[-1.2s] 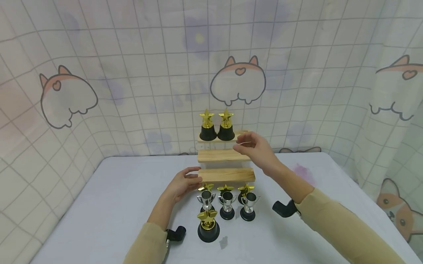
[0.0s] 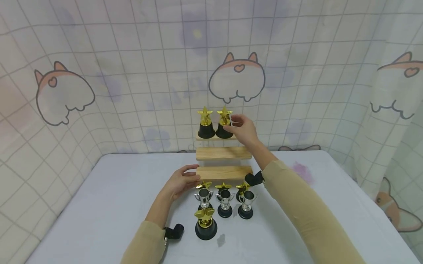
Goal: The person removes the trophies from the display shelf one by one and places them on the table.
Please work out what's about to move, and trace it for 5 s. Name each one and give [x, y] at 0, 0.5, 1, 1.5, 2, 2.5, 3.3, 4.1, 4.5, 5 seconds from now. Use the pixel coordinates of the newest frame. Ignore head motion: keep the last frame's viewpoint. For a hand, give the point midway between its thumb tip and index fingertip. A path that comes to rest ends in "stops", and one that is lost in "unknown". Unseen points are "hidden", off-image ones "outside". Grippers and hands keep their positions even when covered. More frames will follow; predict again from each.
gold star trophy with black base: [224, 124] [224, 124] [224, 124] [226, 124] [228, 127] [231, 139] [232, 167] [235, 203] [233, 213] [231, 221]
right hand: [226, 122] [223, 123] [223, 122] [225, 123] [227, 126] [229, 139] [230, 166] [233, 198] [231, 207] [229, 214]

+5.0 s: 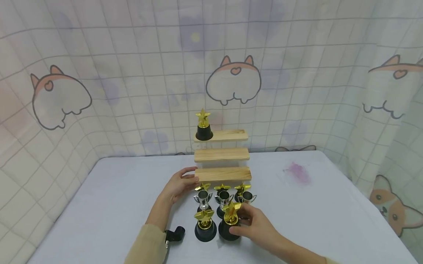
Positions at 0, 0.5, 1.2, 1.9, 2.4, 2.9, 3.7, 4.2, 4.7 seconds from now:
right hand: [229, 214] [226, 219] [225, 217] [233, 218] [242, 206] [240, 185] [225, 143] [220, 133] [211, 126]

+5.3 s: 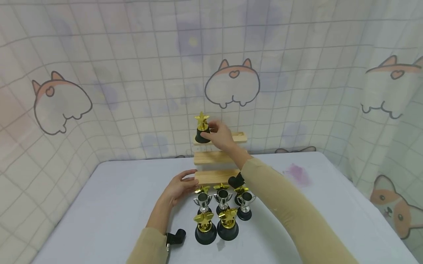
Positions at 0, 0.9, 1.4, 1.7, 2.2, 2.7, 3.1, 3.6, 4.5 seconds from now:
gold star trophy with black base: [202, 129] [203, 130] [207, 130] [212, 133] [227, 144] [246, 161] [260, 178] [265, 196] [256, 219]
right hand: [204, 129] [203, 128] [206, 129] [210, 132] [225, 143] [244, 160] [256, 175] [261, 191] [252, 211]

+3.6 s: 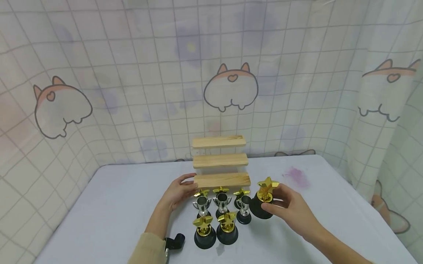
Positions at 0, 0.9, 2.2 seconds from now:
gold star trophy with black base: [264, 199] [255, 223] [250, 231]
right hand: [260, 194] [251, 215] [251, 224]

